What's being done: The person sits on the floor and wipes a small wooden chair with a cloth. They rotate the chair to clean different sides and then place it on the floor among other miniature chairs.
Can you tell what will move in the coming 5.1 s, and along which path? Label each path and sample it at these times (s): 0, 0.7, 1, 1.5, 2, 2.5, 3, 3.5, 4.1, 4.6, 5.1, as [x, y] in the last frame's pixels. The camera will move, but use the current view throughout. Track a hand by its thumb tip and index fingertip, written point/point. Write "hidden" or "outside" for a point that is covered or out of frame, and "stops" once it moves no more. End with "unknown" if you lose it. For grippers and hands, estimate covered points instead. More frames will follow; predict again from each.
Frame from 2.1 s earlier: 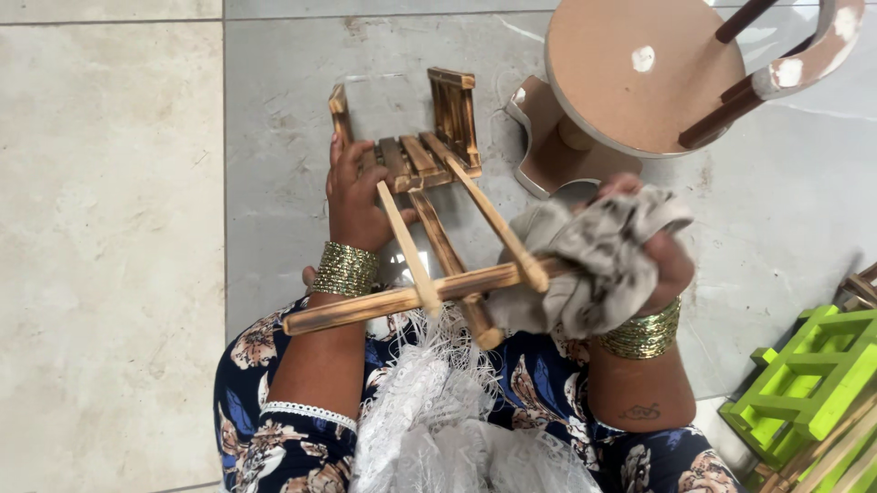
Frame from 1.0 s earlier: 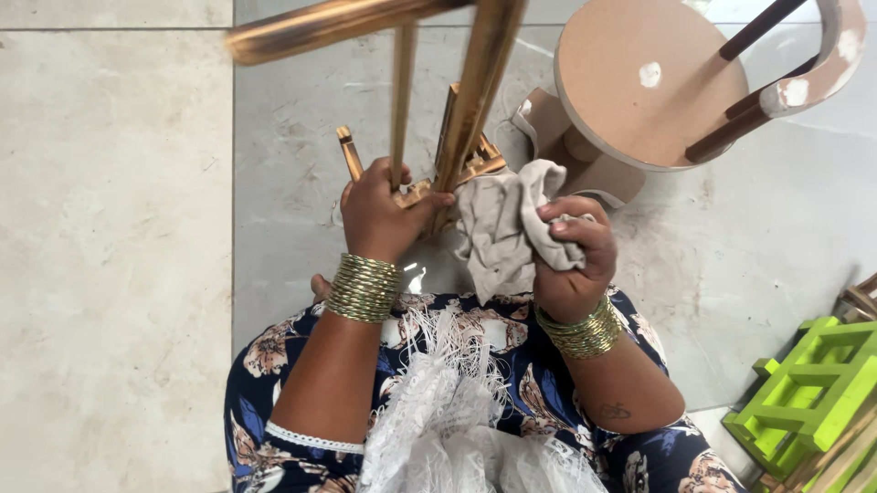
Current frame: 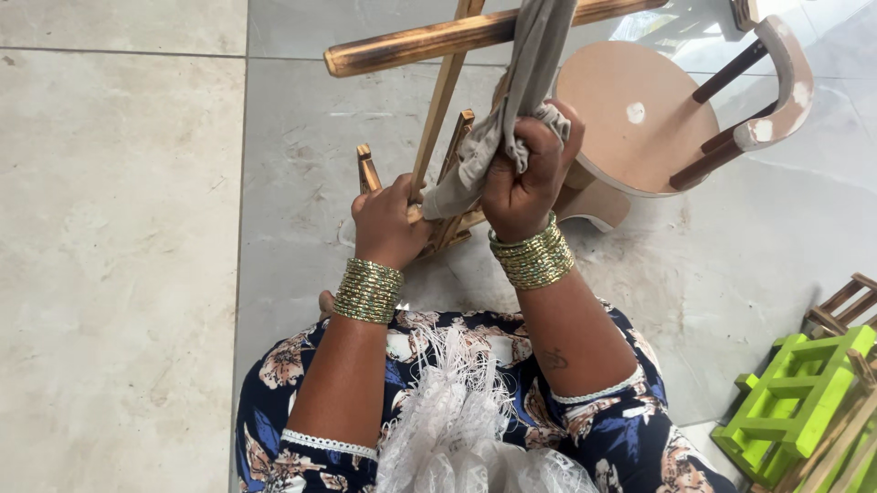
slatted wooden toy cart with long poles: [445, 178] [455, 189] [445, 210] [451, 175] [435, 197] [450, 186] [456, 193] [454, 193] [455, 192] [456, 191] [477, 196]
grey wiping cloth: [500, 123] [683, 143] [499, 73] [456, 217] [511, 82] [497, 202] [509, 187] [511, 175] [496, 187] [509, 211] [443, 240]
left hand: [429, 217]/[420, 186] [443, 210]/[421, 185] [437, 214]/[421, 187] [427, 217]/[413, 167] [427, 223]/[416, 179] [430, 219]/[416, 175] [433, 225]/[425, 180] [436, 229]/[428, 182] [442, 221]/[382, 162] [446, 232]/[402, 185] [416, 209]/[399, 182]
right hand: [509, 153]/[513, 126] [729, 152]/[867, 133] [483, 112]/[498, 59] [462, 245]/[459, 219] [471, 124]/[479, 94] [495, 226]/[497, 191] [516, 203]/[517, 171] [495, 210]/[485, 184] [479, 223]/[495, 180] [495, 235]/[505, 209] [437, 272]/[441, 252]

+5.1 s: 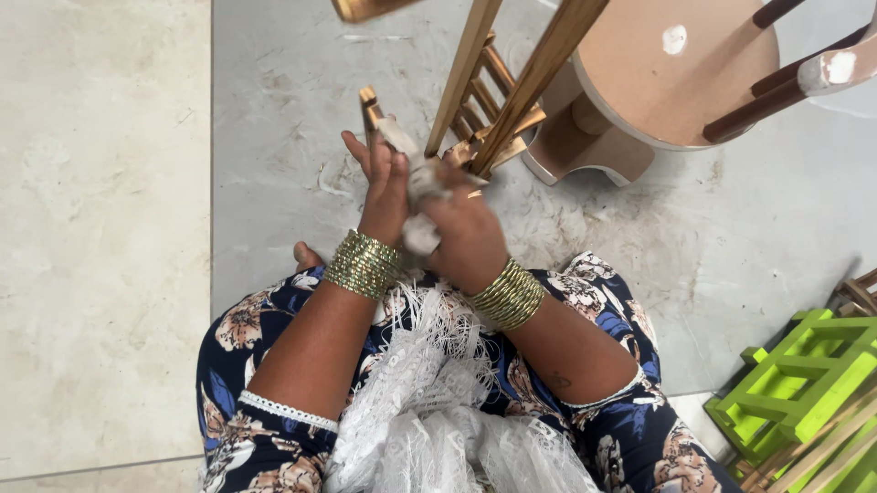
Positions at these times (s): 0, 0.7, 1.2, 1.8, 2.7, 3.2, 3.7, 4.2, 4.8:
slatted wooden toy cart with long poles: [469, 140] [477, 134] [475, 133] [465, 124] [416, 126] [415, 119] [410, 120] [412, 123] [423, 124]
grey wiping cloth: [419, 192] [426, 205] [449, 199] [466, 190] [460, 146] [477, 194] [501, 159] [463, 195] [397, 251]
left hand: [396, 154]/[380, 120] [414, 151]/[407, 137] [410, 155]/[403, 139] [430, 183]/[409, 149] [370, 131]/[362, 124] [356, 122]/[352, 116] [352, 123]/[346, 116] [363, 125]/[352, 121] [382, 130]/[365, 119]
right hand: [412, 229]/[416, 206] [434, 237]/[417, 179] [454, 216]/[448, 169] [456, 203]/[469, 184] [458, 170]/[457, 138] [487, 220]/[481, 193] [515, 175]/[509, 151] [459, 211]/[466, 196] [399, 259]/[395, 243]

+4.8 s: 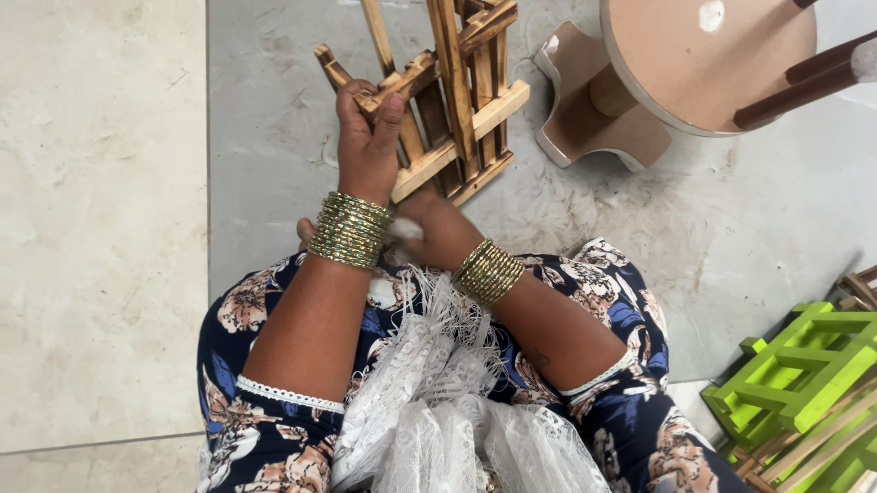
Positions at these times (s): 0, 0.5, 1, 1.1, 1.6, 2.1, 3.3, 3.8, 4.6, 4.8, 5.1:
slatted wooden toy cart with long poles: [438, 96] [440, 96] [437, 92] [434, 94] [442, 100] [454, 108] [488, 110] [464, 89] [456, 101] [449, 95] [463, 93]
grey wiping cloth: [403, 230] [488, 157] [438, 199] [504, 111] [493, 121] [502, 116] [458, 146] [461, 138] [409, 189] [418, 186] [440, 147]
left hand: [395, 100]/[377, 88] [408, 103]/[389, 90] [400, 103]/[382, 89] [401, 107]/[384, 99] [405, 115]/[388, 104] [421, 135]/[407, 115] [411, 128]/[405, 78] [417, 137]/[378, 81] [398, 129]/[368, 82] [386, 129]/[370, 77] [414, 131]/[386, 79]
right hand: [406, 238]/[401, 222] [482, 168]/[499, 131] [464, 217]/[464, 194] [510, 160]/[527, 142] [495, 156]/[491, 140] [511, 133]/[495, 117] [452, 189]/[436, 170] [462, 181]/[451, 155] [418, 222]/[415, 215] [436, 216]/[431, 211] [433, 189]/[433, 182]

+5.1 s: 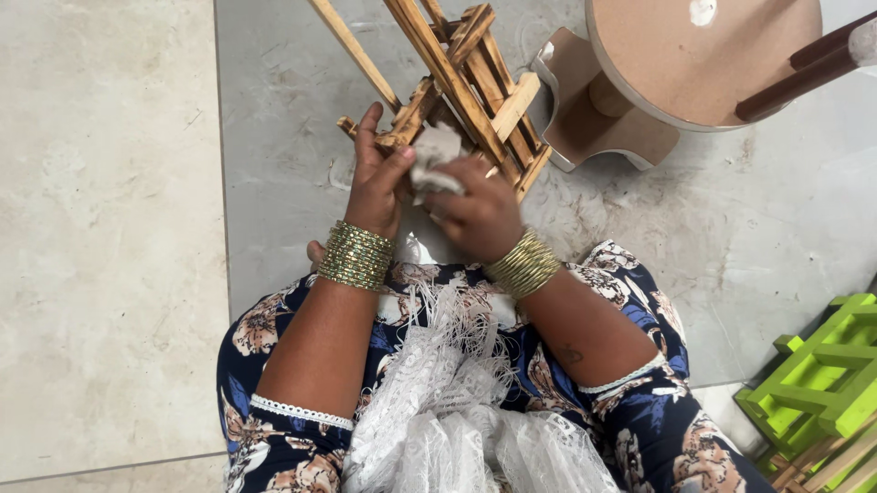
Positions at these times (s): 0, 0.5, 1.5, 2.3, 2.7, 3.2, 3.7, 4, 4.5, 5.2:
slatted wooden toy cart with long poles: [455, 107] [441, 133] [449, 138] [438, 128] [433, 121] [429, 119] [425, 116] [432, 119] [430, 112] [439, 121]
grey wiping cloth: [434, 162] [498, 121] [516, 135] [566, 113] [551, 123] [473, 181] [459, 157] [533, 139] [446, 223] [492, 205]
left hand: [409, 148]/[380, 100] [412, 146]/[383, 135] [431, 164]/[391, 145] [421, 141]/[381, 131] [410, 131]/[376, 125] [404, 126]/[371, 122] [400, 127]/[369, 123] [400, 130]/[371, 127] [395, 132]/[367, 130] [411, 139]/[379, 134]
right hand: [430, 203]/[430, 197] [504, 155]/[492, 129] [523, 147]/[523, 133] [562, 119]/[570, 106] [562, 124]/[563, 110] [480, 186]/[489, 166] [467, 196]/[453, 171] [536, 154]/[547, 125] [446, 241]/[455, 210] [504, 213]/[513, 185]

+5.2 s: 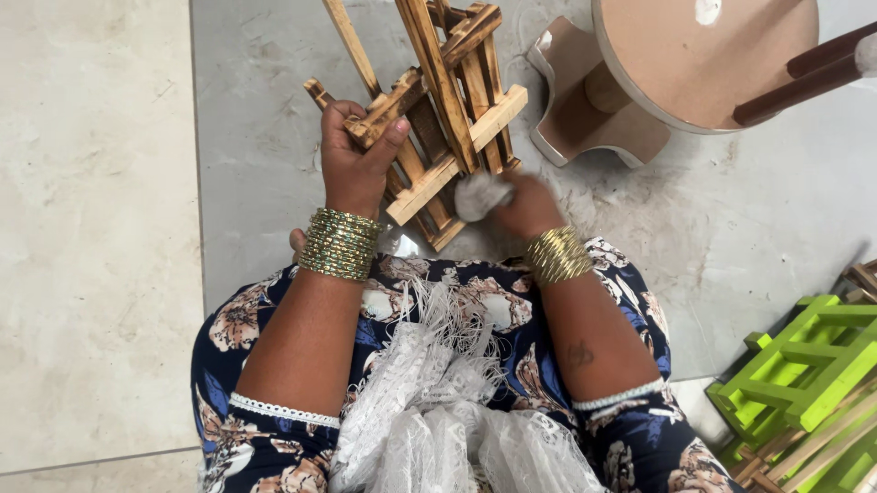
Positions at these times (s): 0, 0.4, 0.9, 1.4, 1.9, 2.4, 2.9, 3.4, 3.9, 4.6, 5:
slatted wooden toy cart with long poles: [432, 107] [418, 104] [393, 96] [286, 73] [333, 77] [394, 80] [368, 94] [354, 93] [387, 113] [403, 129] [403, 131]
grey wiping cloth: [480, 196] [510, 171] [537, 141] [462, 183] [504, 160] [538, 178] [482, 170] [463, 182] [472, 168] [446, 154] [437, 167]
left hand: [402, 124]/[368, 117] [380, 111]/[350, 110] [292, 93]/[297, 96] [175, 127]/[198, 72] [197, 128]/[222, 70] [305, 119]/[268, 74] [231, 128]/[290, 74] [238, 122]/[260, 79] [315, 154]/[289, 97] [342, 162]/[329, 119] [341, 151]/[335, 110]
right hand: [492, 204]/[502, 176] [500, 202]/[517, 168] [537, 166]/[552, 138] [478, 203]/[474, 184] [473, 208]/[521, 144] [496, 190]/[521, 136] [461, 201]/[476, 163] [464, 205]/[464, 177] [451, 179]/[481, 145] [456, 180]/[451, 137] [441, 189]/[426, 154]

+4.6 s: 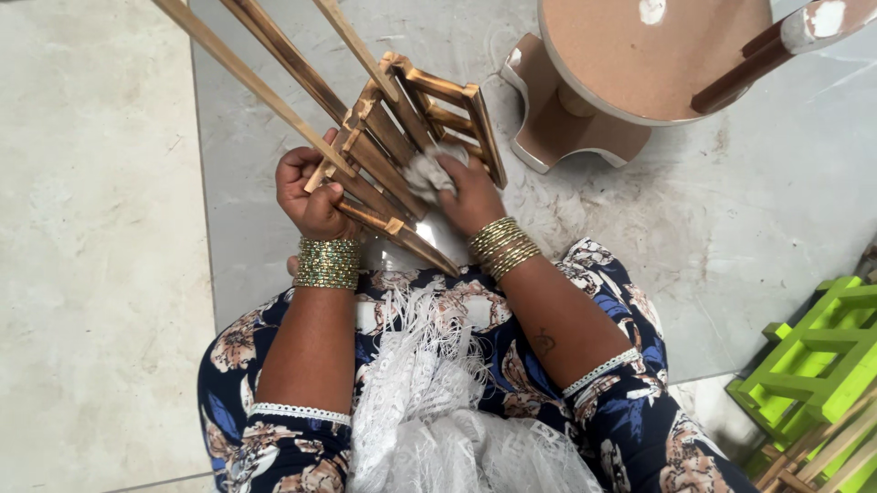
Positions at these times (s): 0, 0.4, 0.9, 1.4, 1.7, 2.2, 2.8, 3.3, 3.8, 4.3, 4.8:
slatted wooden toy cart with long poles: [384, 153] [383, 155] [392, 152] [401, 148] [400, 145] [409, 140] [427, 159] [427, 164] [440, 176] [436, 157] [432, 165]
grey wiping cloth: [432, 173] [425, 186] [421, 171] [443, 189] [444, 191] [454, 173] [426, 125] [426, 113] [338, 51] outside [393, 130]
left hand: [330, 189]/[315, 152] [328, 179]/[319, 143] [352, 162]/[355, 139] [362, 166]/[361, 145] [364, 164]/[364, 145] [383, 163]/[377, 142] [395, 167]/[384, 129] [401, 162]/[384, 120] [419, 163]/[398, 121] [418, 157]/[401, 125] [408, 157]/[384, 119]
right hand: [444, 196]/[434, 156] [431, 206]/[413, 174] [423, 198]/[404, 165] [440, 208]/[432, 186] [439, 208]/[436, 189] [439, 197]/[440, 173] [413, 166]/[406, 140] [427, 145]/[425, 110] [336, 86]/[342, 38] outside [411, 135]/[384, 100]

